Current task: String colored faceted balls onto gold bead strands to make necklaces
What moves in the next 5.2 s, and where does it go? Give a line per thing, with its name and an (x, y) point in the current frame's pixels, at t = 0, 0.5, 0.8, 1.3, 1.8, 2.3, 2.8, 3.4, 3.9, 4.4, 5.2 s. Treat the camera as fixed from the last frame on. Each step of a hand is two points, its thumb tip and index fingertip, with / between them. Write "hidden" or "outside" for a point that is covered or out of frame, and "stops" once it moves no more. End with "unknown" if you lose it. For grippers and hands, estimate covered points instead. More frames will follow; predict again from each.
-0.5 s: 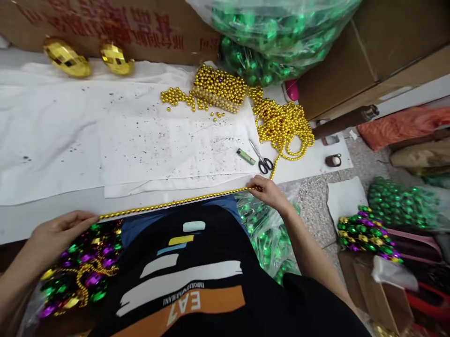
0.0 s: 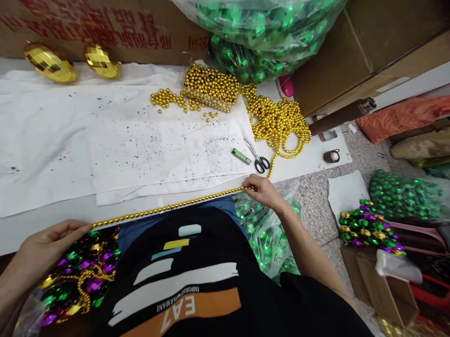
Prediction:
gold bead strand: (172, 206) (175, 172) (200, 170) (186, 158) (140, 176) (150, 172) (147, 170) (148, 164) (163, 165) (146, 164) (162, 162)
right hand: (248, 190)/(245, 191) (249, 164)/(247, 167) (218, 158)/(214, 163) (230, 166)/(230, 173) (252, 138)/(252, 144) (264, 137)/(264, 140) (218, 140)/(217, 139) (173, 165)/(172, 171) (210, 131)/(208, 136) (219, 123)/(221, 130) (192, 177)/(185, 187)

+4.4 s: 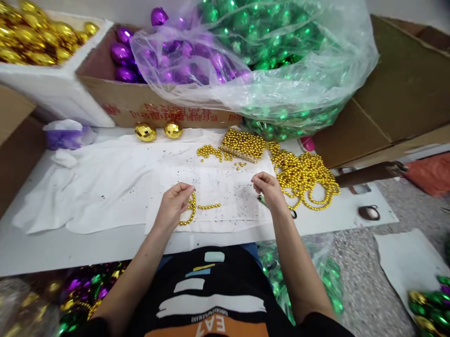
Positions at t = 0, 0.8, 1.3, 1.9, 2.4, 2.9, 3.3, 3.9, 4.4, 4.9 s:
gold bead strand: (194, 206) (211, 210) (210, 213) (214, 209) (188, 201) (188, 224) (188, 217) (184, 218) (199, 208) (200, 210)
left hand: (197, 188)/(194, 192) (215, 189)/(212, 194) (218, 195)/(215, 201) (219, 194)/(213, 202) (218, 197)/(214, 203) (208, 191)/(212, 195) (200, 195)/(198, 206) (194, 186)/(193, 188) (201, 188)/(200, 190) (203, 200)/(201, 200)
right hand: (252, 177)/(253, 182) (234, 227)/(227, 235) (215, 207)/(212, 211) (225, 198)/(225, 198) (220, 196)/(222, 199) (208, 210)/(202, 212) (203, 197)/(202, 201) (191, 201)/(192, 205) (204, 188)/(205, 191) (205, 195)/(203, 197)

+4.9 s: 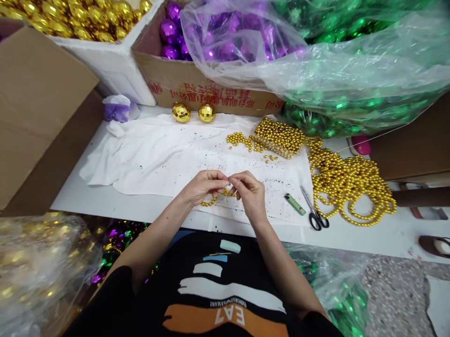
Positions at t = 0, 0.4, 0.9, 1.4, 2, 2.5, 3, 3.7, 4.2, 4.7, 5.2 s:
gold bead strand: (225, 192) (227, 192) (226, 197) (229, 195) (238, 196) (223, 193) (221, 191) (205, 183) (210, 180) (230, 180) (234, 184)
left hand: (230, 183)/(227, 183) (229, 182)/(230, 184) (232, 188)/(229, 190) (233, 186)/(233, 188) (235, 187)/(232, 192) (222, 189)/(218, 195) (218, 187)/(215, 194) (248, 201)/(247, 206) (211, 211)/(201, 220) (194, 208)/(184, 216) (206, 194)/(207, 204)
right hand: (232, 178)/(230, 179) (235, 184)/(229, 184) (233, 185)/(231, 190) (237, 187)/(231, 188) (244, 183)/(241, 184) (252, 178)/(252, 183) (262, 162)/(259, 168) (266, 201)/(260, 203) (314, 203)/(305, 205) (443, 194)/(428, 202) (373, 185)/(365, 175)

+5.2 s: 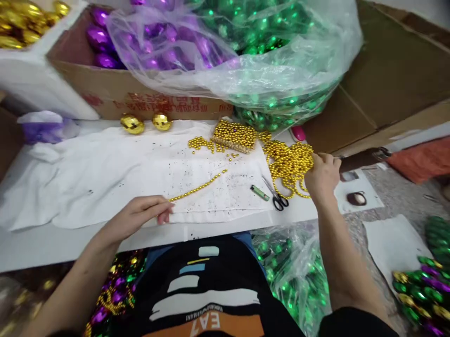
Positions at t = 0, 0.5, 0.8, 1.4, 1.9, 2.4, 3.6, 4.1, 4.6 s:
gold bead strand: (199, 188) (204, 185) (219, 176) (219, 178) (216, 179) (218, 179) (219, 179) (218, 178) (231, 176)
black-handled scissors: (276, 196) (276, 196) (276, 196) (276, 196) (276, 196) (275, 195) (250, 231) (279, 220) (278, 203)
left hand: (168, 205)/(172, 215) (187, 202)/(189, 209) (185, 208)/(188, 209) (223, 197)/(220, 199) (232, 204)/(226, 208) (232, 202)/(224, 207) (235, 215)/(229, 219) (225, 209)/(218, 215) (199, 186)/(194, 191)
right hand: (307, 165)/(302, 158) (216, 192)/(215, 200) (242, 182)/(238, 189) (227, 199)/(224, 194) (244, 195)/(242, 200) (282, 203)/(278, 193) (246, 246)/(245, 230) (275, 228)/(272, 217) (284, 210)/(280, 202)

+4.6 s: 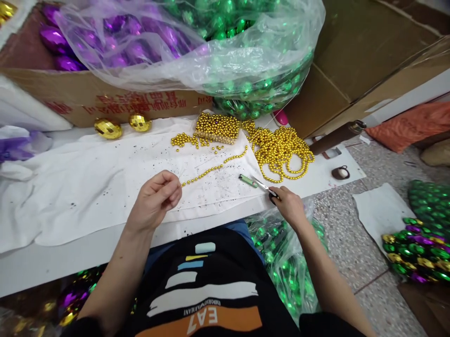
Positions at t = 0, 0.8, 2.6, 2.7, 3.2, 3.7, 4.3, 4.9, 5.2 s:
gold bead strand: (213, 168) (208, 168) (231, 178) stops
thin metal needle: hidden hidden hidden hidden hidden hidden (189, 175) (181, 188) (183, 187)
left hand: (177, 182)/(175, 188) (166, 184)/(166, 190) (126, 172)/(126, 175) (160, 176)/(161, 179) (209, 159)/(211, 159) (213, 153)/(216, 155) (188, 181)/(194, 185) (180, 193)/(185, 187) (181, 193)/(186, 187)
right hand: (273, 195)/(269, 188) (271, 183)/(266, 178) (201, 181)/(195, 180) (188, 181)/(182, 169) (208, 185)/(205, 191) unknown

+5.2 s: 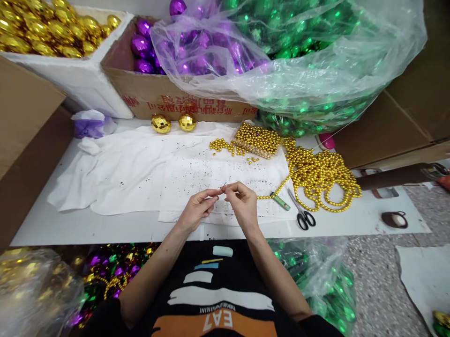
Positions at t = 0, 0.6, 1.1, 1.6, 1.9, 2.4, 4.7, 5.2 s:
thin metal needle: (221, 192) (220, 193) (219, 193) (219, 193) (219, 194) (218, 198) hidden (173, 187)
left hand: (219, 197)/(221, 192) (218, 198)/(220, 193) (217, 198)/(220, 193) (216, 199)/(219, 194) (216, 199)/(220, 195) (209, 204)/(213, 202) (204, 189)/(200, 202) (216, 190)/(213, 199)
right hand: (226, 188)/(223, 192) (226, 189)/(222, 192) (226, 189)/(222, 194) (225, 189)/(221, 193) (225, 189)/(222, 193) (246, 184)/(248, 188) unknown

